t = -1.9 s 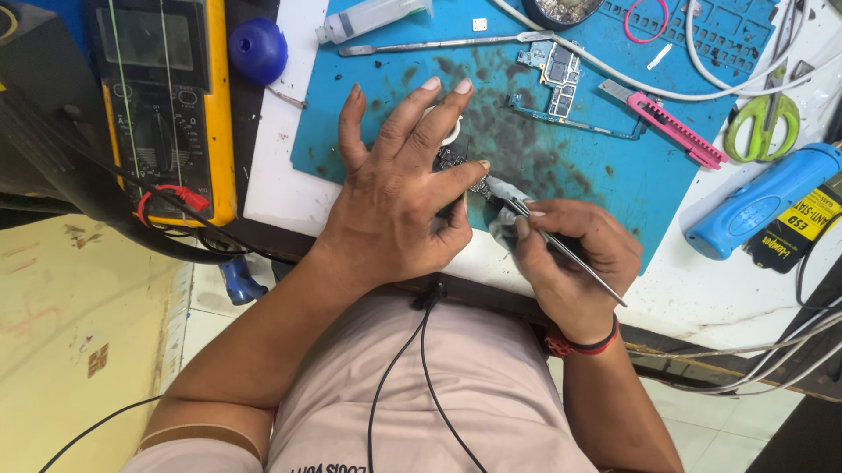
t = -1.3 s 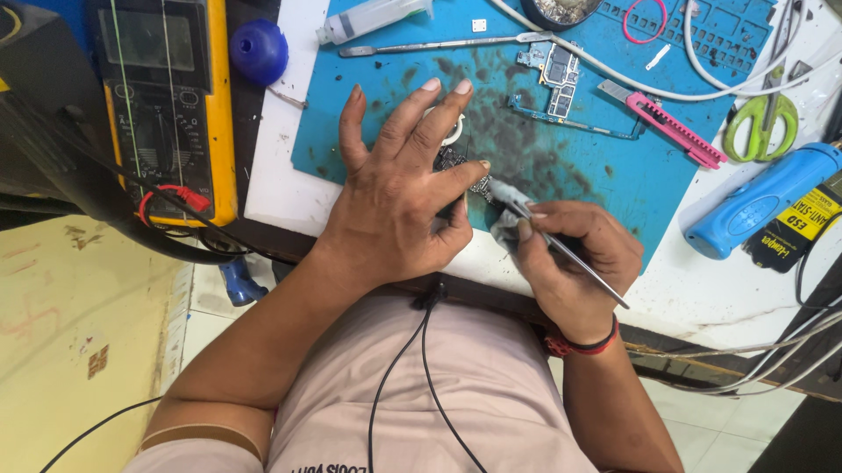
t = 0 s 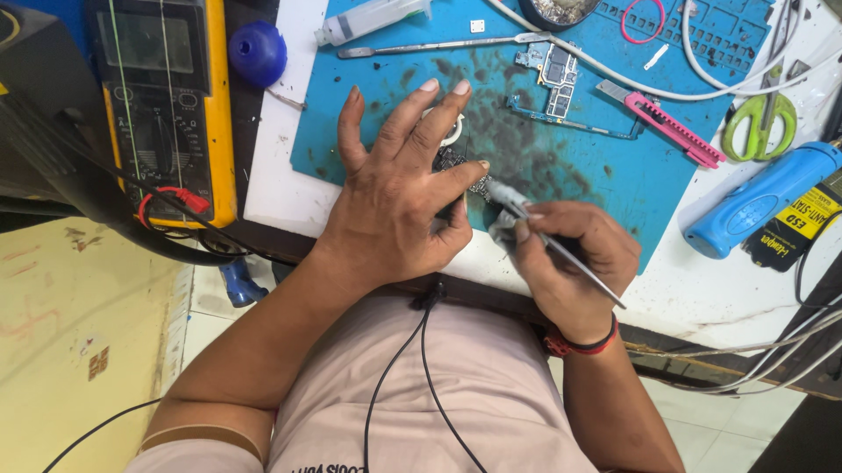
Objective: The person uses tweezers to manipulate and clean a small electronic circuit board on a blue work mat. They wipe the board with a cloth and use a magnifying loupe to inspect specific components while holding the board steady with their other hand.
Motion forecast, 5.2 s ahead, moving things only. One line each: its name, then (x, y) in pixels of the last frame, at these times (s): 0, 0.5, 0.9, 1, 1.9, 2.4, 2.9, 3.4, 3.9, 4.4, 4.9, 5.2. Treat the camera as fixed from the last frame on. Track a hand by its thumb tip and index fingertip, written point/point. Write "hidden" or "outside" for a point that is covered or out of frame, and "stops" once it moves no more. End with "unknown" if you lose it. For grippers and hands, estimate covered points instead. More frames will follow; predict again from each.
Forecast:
metal tweezers: (563, 251) (558, 259) (556, 271) (558, 270) (579, 237) (570, 237) stops
grey-blue cleaning cloth: (507, 214) (501, 215) (502, 246) (501, 247) (329, 155) stops
left hand: (464, 210)/(477, 177) (464, 210)/(478, 177) (483, 243)/(493, 215) (481, 240)/(487, 221) (458, 220)/(467, 196) (464, 218)/(468, 194) stops
right hand: (522, 228)/(536, 227) (518, 233)/(532, 230) (504, 270)/(518, 234) (511, 273)/(519, 238) (537, 213)/(555, 199) (527, 217)/(541, 207) (526, 218)/(539, 208) (528, 215)/(541, 205) (525, 219)/(539, 212) stops

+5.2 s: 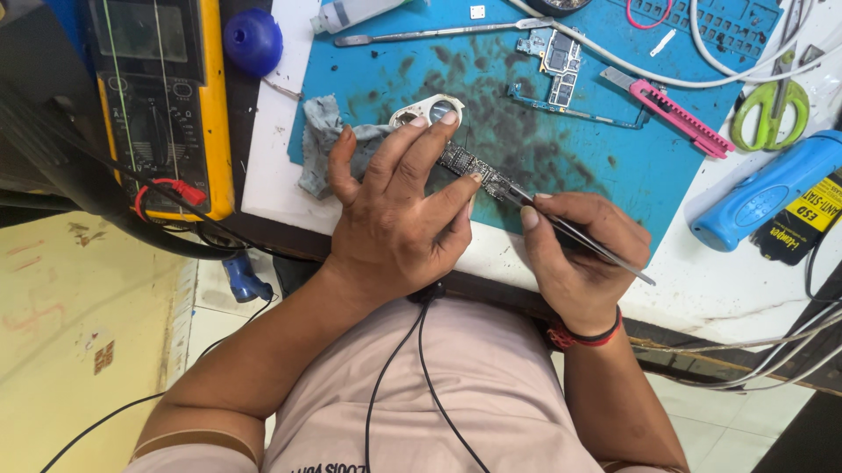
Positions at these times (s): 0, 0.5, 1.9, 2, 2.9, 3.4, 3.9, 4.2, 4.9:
metal tweezers: (576, 230) (578, 230) (579, 227) (577, 225) (575, 230) (575, 231) (594, 215) (596, 215) (555, 215)
white magnifying loupe: (426, 114) (426, 114) (426, 114) (426, 114) (426, 114) (426, 114) (426, 114) (426, 114) (477, 184)
right hand: (533, 210)/(546, 201) (532, 209)/(545, 203) (535, 204)/(548, 198) (536, 205)/(548, 197) (532, 208)/(545, 201) (531, 209)/(544, 202) (560, 201)/(573, 185) (570, 199)/(578, 174) (535, 210)/(541, 181)

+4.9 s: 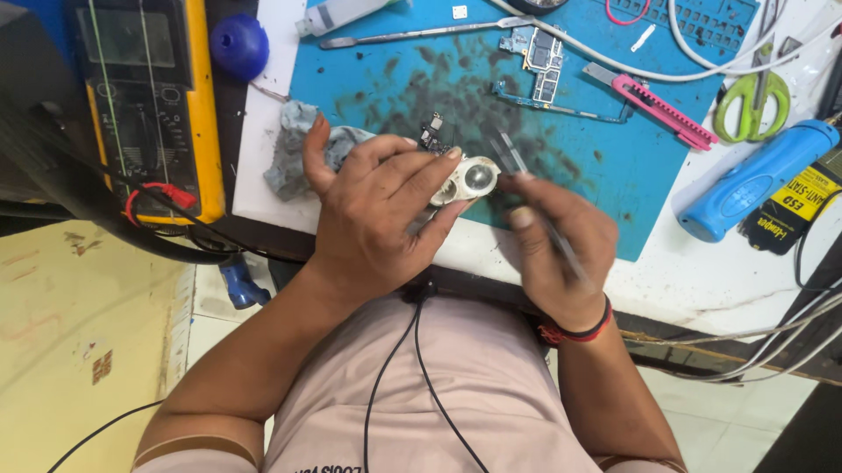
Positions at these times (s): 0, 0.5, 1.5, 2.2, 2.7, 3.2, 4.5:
metal tweezers: (543, 210) (572, 213) (575, 214) stops
right hand: (524, 205)/(528, 176) (548, 195)/(564, 172) (535, 194)/(550, 181) (532, 198)/(546, 189) stops

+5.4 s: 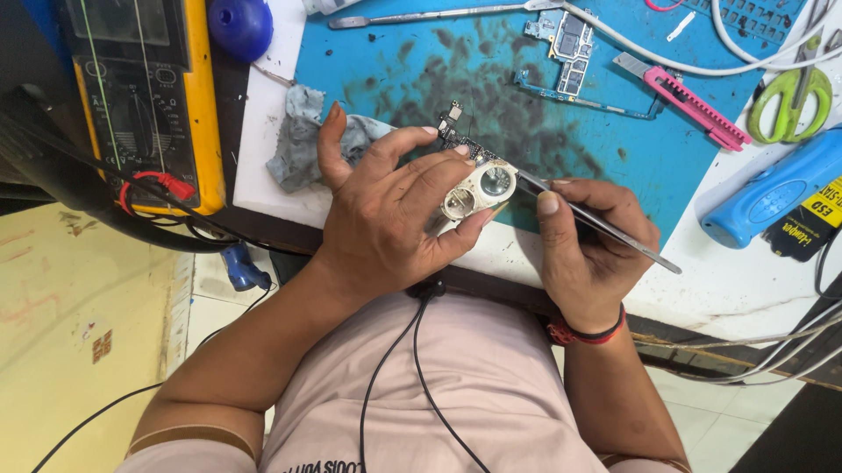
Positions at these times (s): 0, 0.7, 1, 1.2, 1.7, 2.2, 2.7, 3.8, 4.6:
metal tweezers: (596, 221) (593, 221) (593, 221) (591, 221) (593, 223) (593, 221) (593, 222) (580, 231) (614, 215)
white magnifying loupe: (479, 191) (478, 191) (479, 191) (478, 190) (477, 192) (477, 192) (478, 193) (392, 96) (392, 96)
left hand: (484, 211)/(471, 164) (485, 209)/(470, 162) (485, 212)/(469, 163) (485, 211)/(470, 163) (482, 211)/(470, 163) (482, 211)/(469, 164) (486, 211)/(469, 163) (469, 196)/(469, 175) (473, 190)/(474, 174)
right hand: (549, 197)/(560, 195) (548, 197)/(562, 193) (548, 197)/(561, 191) (548, 198)/(561, 192) (549, 198)/(559, 192) (548, 197)/(559, 195) (548, 199)/(560, 192) (529, 204)/(543, 198) (581, 186)/(597, 171)

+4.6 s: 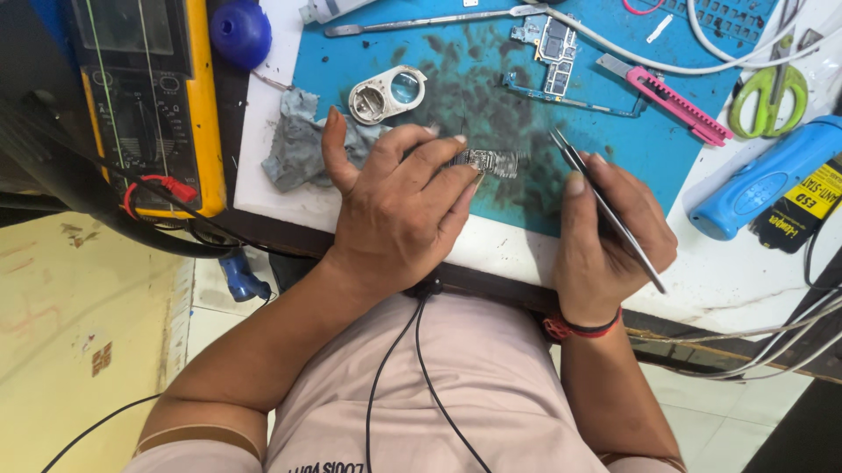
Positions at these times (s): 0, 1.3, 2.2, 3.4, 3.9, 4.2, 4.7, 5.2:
metal tweezers: (608, 210) (546, 238) stops
right hand: (575, 183)/(591, 167) (515, 208)/(524, 203) stops

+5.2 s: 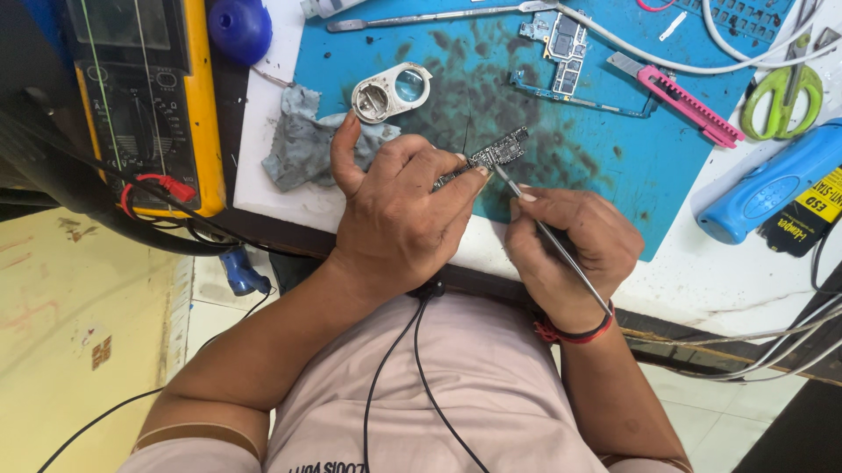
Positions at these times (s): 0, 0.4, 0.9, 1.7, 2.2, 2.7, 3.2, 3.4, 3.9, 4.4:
metal tweezers: (554, 239) (555, 239) (552, 237) (550, 234) (548, 231) (552, 232) (568, 224) (564, 227) (565, 228) (575, 226)
right hand: (519, 207)/(529, 203) (522, 206)/(531, 204) (518, 205)/(527, 200) (514, 202)/(523, 199) (511, 201)/(520, 196) (517, 204)/(526, 199) (537, 191)/(546, 187) (535, 192)/(544, 187) (536, 194)/(546, 190) (538, 195)/(550, 193)

